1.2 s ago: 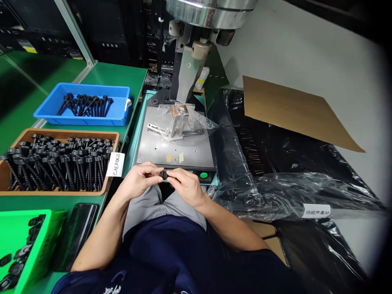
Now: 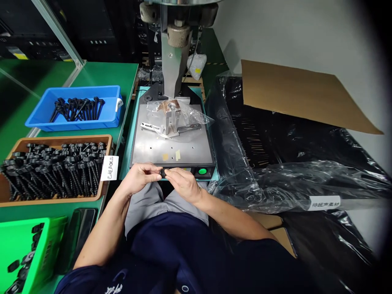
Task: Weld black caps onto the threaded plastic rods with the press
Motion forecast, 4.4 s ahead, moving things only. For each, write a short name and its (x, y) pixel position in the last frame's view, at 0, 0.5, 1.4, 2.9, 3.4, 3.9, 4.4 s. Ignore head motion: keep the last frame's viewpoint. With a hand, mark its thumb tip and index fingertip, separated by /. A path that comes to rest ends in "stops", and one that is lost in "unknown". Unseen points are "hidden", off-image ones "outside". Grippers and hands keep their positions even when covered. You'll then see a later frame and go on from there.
black threaded plastic rod: (164, 174) (166, 175) (168, 155) (166, 109) (169, 110) stops
small black cap: (163, 173) (164, 173) (166, 152) (169, 104) stops
clear plastic film: (178, 114) (178, 114) (178, 114) (176, 119) stops
left hand: (162, 177)/(163, 171) (165, 178)/(165, 171) (155, 123)/(147, 115) (165, 124)/(159, 111) (170, 125)/(163, 114) (176, 127)/(164, 114) (179, 124)/(162, 112)
right hand: (168, 177)/(161, 174) (168, 176)/(164, 174) (164, 156)/(166, 151) (170, 103)/(169, 99) (179, 103)/(176, 98) (183, 103)/(183, 97) (179, 123)/(178, 117)

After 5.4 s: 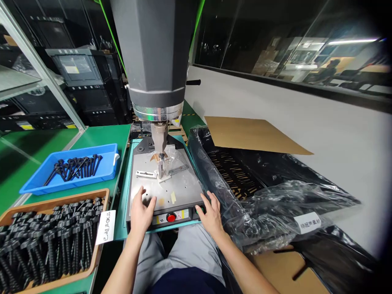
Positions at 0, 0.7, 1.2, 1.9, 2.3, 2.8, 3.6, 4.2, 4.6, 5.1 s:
black threaded plastic rod: (162, 165) (162, 165) (162, 165) (162, 165) (162, 165) (161, 162) (163, 195) (161, 211) (155, 213) (20, 285)
small black cap: (162, 156) (162, 156) (162, 156) (162, 156) (162, 156) (161, 155) (164, 179) (162, 206) (157, 206) hidden
clear plastic film: (168, 162) (168, 162) (168, 162) (167, 165) (167, 169) (169, 170) (164, 163) (169, 166) stops
left hand: (154, 197)/(143, 186) (139, 226)/(130, 211) (141, 221)/(134, 209) (164, 176)/(160, 173) (170, 178)/(166, 172) (164, 177)/(161, 171) (151, 171)/(150, 172) (144, 195)/(138, 187) (159, 217)/(159, 213) (42, 262)/(39, 263)
right hand: (198, 205)/(199, 194) (201, 211)/(202, 197) (200, 212)/(203, 197) (191, 209)/(189, 201) (158, 193)/(155, 189) (163, 161)/(163, 152) (163, 179)/(164, 180) (158, 213)/(159, 205) (152, 214)/(156, 204) (153, 221)/(153, 210)

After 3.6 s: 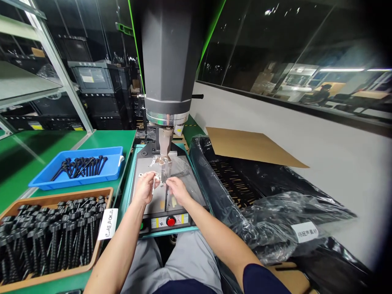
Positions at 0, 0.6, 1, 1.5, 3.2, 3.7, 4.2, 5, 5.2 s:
black threaded plastic rod: (167, 194) (166, 206) (160, 206) (31, 265) hidden hidden hidden hidden hidden
small black cap: (167, 181) (165, 205) (161, 204) hidden hidden hidden hidden hidden hidden
black threaded plastic rod: hidden hidden hidden hidden hidden hidden (222, 163) (185, 218) (184, 219)
small black cap: hidden hidden hidden hidden hidden hidden (132, 222) (167, 206) (166, 206)
left hand: (156, 172)/(155, 173) (148, 194)/(143, 186) (161, 215)/(162, 212) (50, 249)/(46, 250) unknown
right hand: (166, 181)/(167, 183) (161, 212)/(162, 204) (156, 211)/(159, 202) (156, 218)/(156, 209) unknown

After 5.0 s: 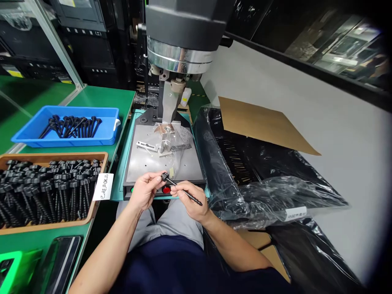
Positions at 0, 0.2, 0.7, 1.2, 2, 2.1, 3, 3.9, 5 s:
black threaded plastic rod: (183, 190) (182, 191) (182, 191) (177, 200) (174, 198) (171, 200) (168, 143) (165, 131) (166, 134)
small black cap: (164, 176) (164, 177) (163, 179) (162, 182) (168, 182) (163, 185) (168, 138) (165, 126) (166, 127)
left hand: (162, 177)/(161, 176) (160, 178)/(159, 177) (160, 181)/(158, 182) (163, 185)/(158, 182) (153, 144)/(146, 134) (157, 143)/(150, 131) (167, 145)/(163, 143) (166, 138)/(162, 139) (174, 147)/(169, 147)
right hand: (180, 193)/(174, 189) (179, 193)/(173, 187) (179, 195)/(172, 191) (175, 201)/(168, 194) (169, 183)/(168, 183) (163, 187)/(164, 185) (167, 143)/(168, 136) (167, 126)/(166, 122) (173, 156)/(172, 142)

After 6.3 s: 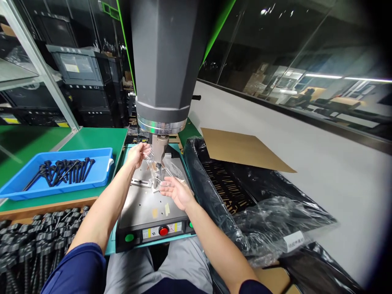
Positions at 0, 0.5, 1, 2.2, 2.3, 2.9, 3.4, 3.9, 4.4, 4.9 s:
clear plastic film: (162, 167) (160, 171) (162, 172) (151, 172) (151, 172) (151, 174) (150, 173) (152, 176) (154, 177) (155, 178)
left hand: (144, 142)/(146, 145) (148, 155)/(145, 150) (147, 153)/(143, 147) (152, 193)/(149, 197) (150, 194)/(148, 197) (156, 200)/(154, 203) (152, 176)/(149, 170) (159, 171)/(157, 166) (159, 172)/(161, 165) (160, 172)/(160, 167)
right hand: (170, 176)/(166, 179) (167, 185)/(169, 182) (177, 191)/(175, 188) (158, 162)/(158, 166) (158, 162)/(158, 166) (160, 169)/(156, 162) (158, 170)/(156, 163) (159, 172)/(158, 162) stops

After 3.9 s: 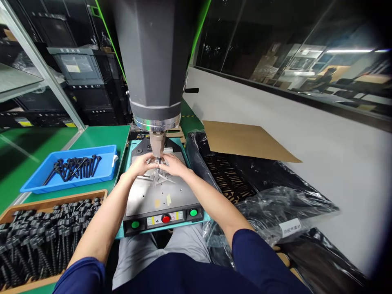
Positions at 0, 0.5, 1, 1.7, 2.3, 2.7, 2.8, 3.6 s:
left hand: (159, 166)/(157, 160) (159, 166)/(161, 160) (160, 166)/(160, 161) (160, 166)/(160, 158) (131, 199)/(127, 190) (133, 227)/(127, 210) (133, 227)/(127, 211) (146, 207)/(141, 197)
right hand: (159, 166)/(158, 157) (160, 166)/(159, 156) (161, 166)/(160, 155) (161, 169)/(163, 152) (194, 199)/(196, 187) (195, 213)/(198, 196) stops

